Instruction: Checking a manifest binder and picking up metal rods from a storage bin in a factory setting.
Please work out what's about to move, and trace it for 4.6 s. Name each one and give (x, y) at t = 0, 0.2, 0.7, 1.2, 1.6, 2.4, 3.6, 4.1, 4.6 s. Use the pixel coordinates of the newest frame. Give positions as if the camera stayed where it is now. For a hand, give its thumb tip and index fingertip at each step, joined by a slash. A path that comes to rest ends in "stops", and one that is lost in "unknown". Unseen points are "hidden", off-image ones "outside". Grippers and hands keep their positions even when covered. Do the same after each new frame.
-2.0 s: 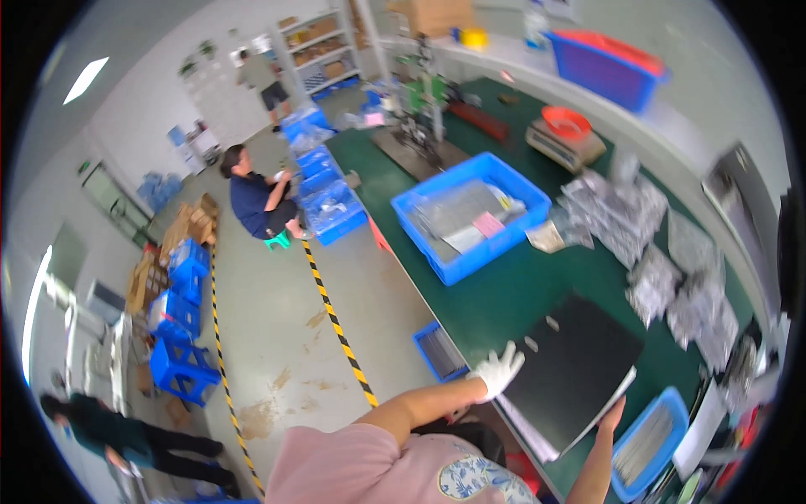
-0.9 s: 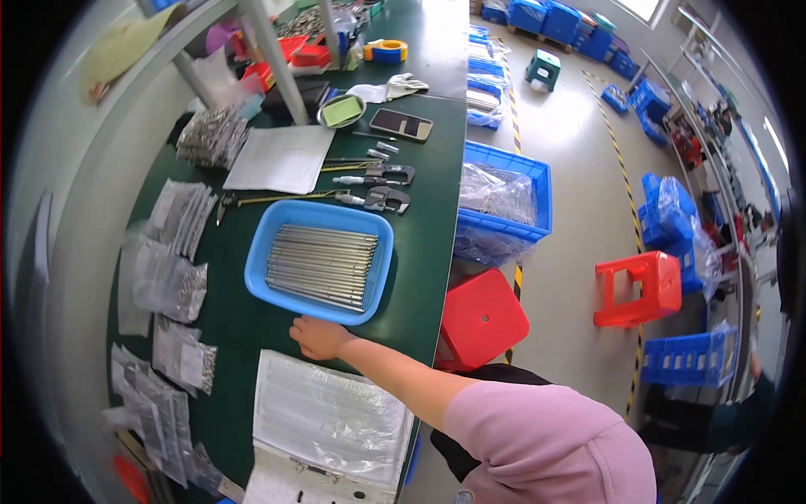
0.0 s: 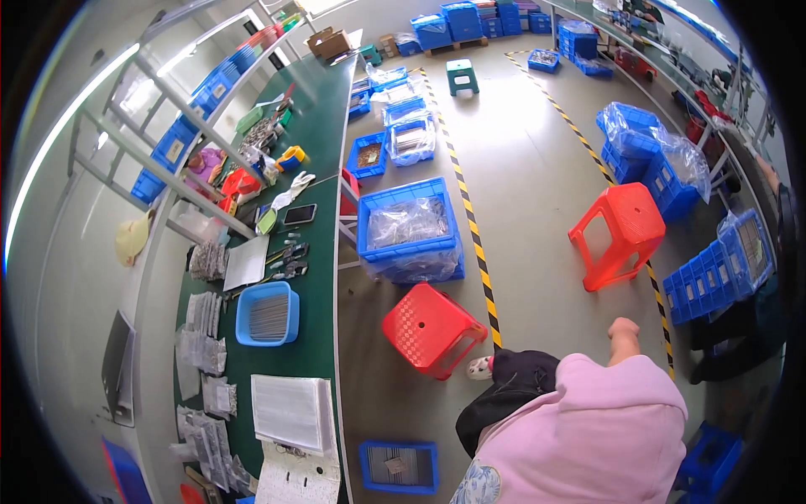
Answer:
left hand: (386, 487)/(380, 490) (373, 453)/(373, 454) (404, 291)/(409, 295) (465, 334)/(463, 341) (429, 149)/(428, 152) (463, 153)/(465, 163) (351, 85)/(339, 78) unknown
right hand: (609, 335)/(613, 331) (592, 353)/(599, 359) (591, 312)/(583, 324) (584, 243)/(583, 254) (571, 185)/(571, 189) (526, 70)/(526, 73) (436, 76)/(437, 79) (425, 116)/(426, 118) (425, 118)/(426, 120)

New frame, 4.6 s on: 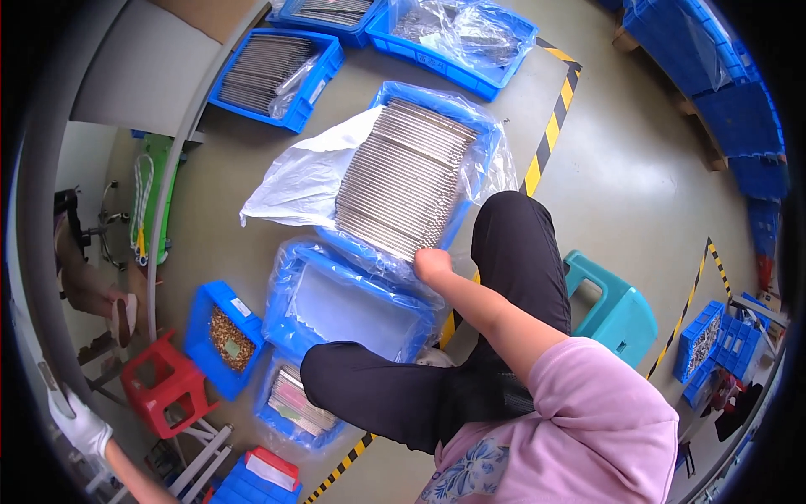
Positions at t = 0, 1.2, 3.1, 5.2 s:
long silver metal rod: (378, 243) (380, 218) (378, 234) hidden
left hand: (60, 387)/(46, 385) (57, 370)/(45, 372) (57, 376)/(45, 378) unknown
right hand: (417, 264)/(420, 264) (454, 260)/(451, 277) (415, 250)/(415, 244) (416, 266)/(406, 260)

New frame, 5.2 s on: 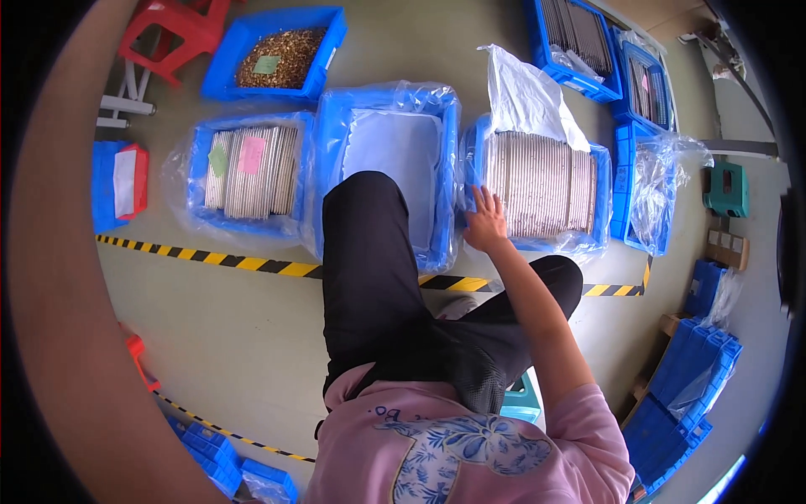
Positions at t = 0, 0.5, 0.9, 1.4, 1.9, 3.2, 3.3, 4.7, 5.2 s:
right hand: (470, 224)/(468, 213) (492, 208)/(496, 193) (463, 250)/(461, 230) (473, 324)/(476, 309) (597, 302)/(604, 299) (170, 140)/(180, 130) (160, 127)/(168, 117) (51, 184)/(53, 183) (35, 157)/(38, 146)

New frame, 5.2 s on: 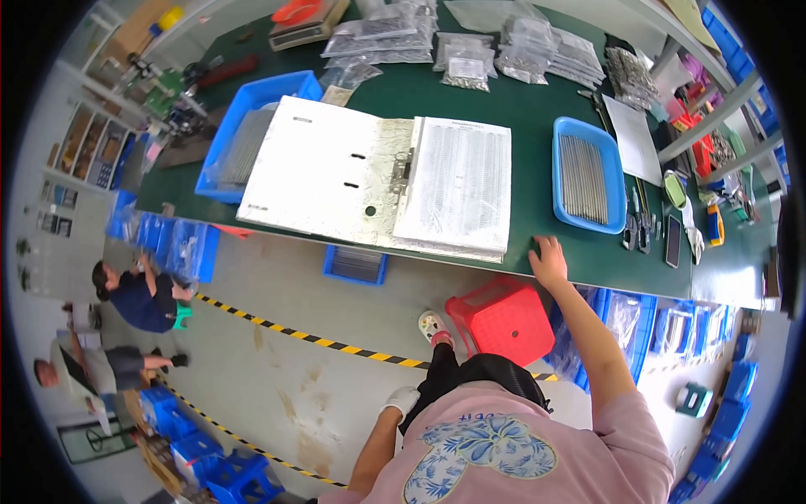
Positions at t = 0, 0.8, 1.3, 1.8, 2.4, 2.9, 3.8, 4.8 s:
black lever-arch binder with sleeved pages: (388, 180) (388, 180) (388, 180) (388, 180) (403, 170) (397, 176) stops
left hand: (416, 394)/(415, 396) (390, 370)/(388, 376) (368, 294)/(366, 285) (362, 256)/(356, 245) (381, 258)/(380, 247) (380, 260)/(380, 248) (207, 218)/(203, 220) (422, 159)/(429, 144)
right hand: (530, 254)/(533, 239) (528, 235)/(542, 224) (519, 241)/(527, 224) (511, 243)/(519, 233) (529, 244)/(540, 231) (539, 245)/(548, 232) (497, 231)/(508, 231) (528, 160)/(530, 164)

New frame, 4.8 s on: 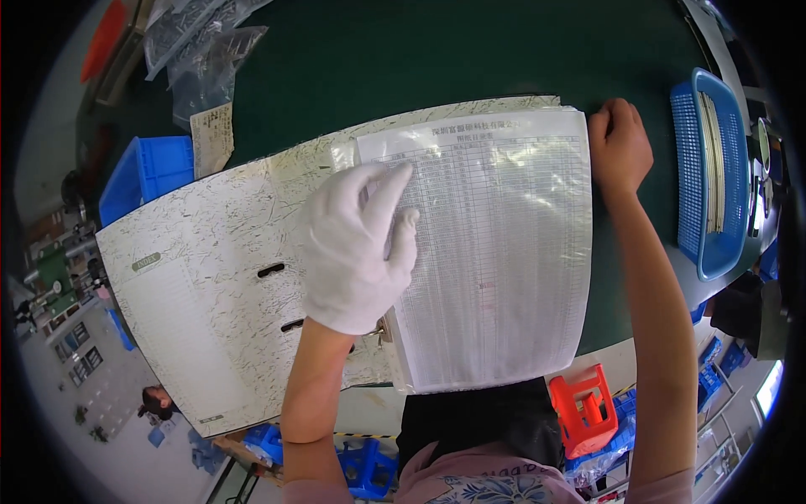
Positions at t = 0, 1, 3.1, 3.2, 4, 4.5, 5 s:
left hand: (401, 213)/(403, 172) (397, 213)/(414, 182) (398, 230)/(420, 203) (400, 228)/(420, 201) (398, 218)/(418, 198) (395, 210)/(418, 187) (392, 213)/(419, 191)

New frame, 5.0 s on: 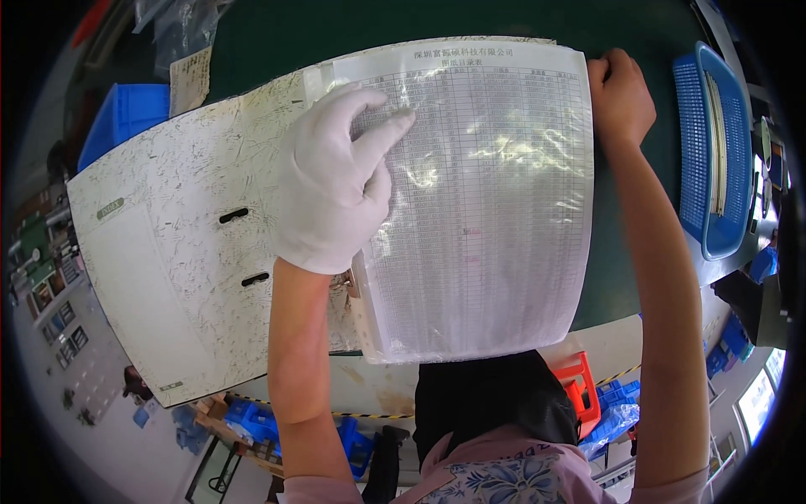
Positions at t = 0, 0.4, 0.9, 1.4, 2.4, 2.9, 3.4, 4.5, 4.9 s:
left hand: (369, 149)/(400, 123) (377, 182)/(401, 155) (381, 219)/(403, 198) (385, 273)/(407, 252) (388, 289)/(406, 279) (391, 303)/(406, 302) (391, 304)/(407, 303) (379, 308)/(405, 293) (375, 302)/(402, 291)
right hand: (599, 61)/(601, 63) (597, 57)/(602, 60) (601, 53)/(607, 55) (599, 50)/(607, 56) (604, 48)/(613, 64) (603, 45)/(612, 60) stops

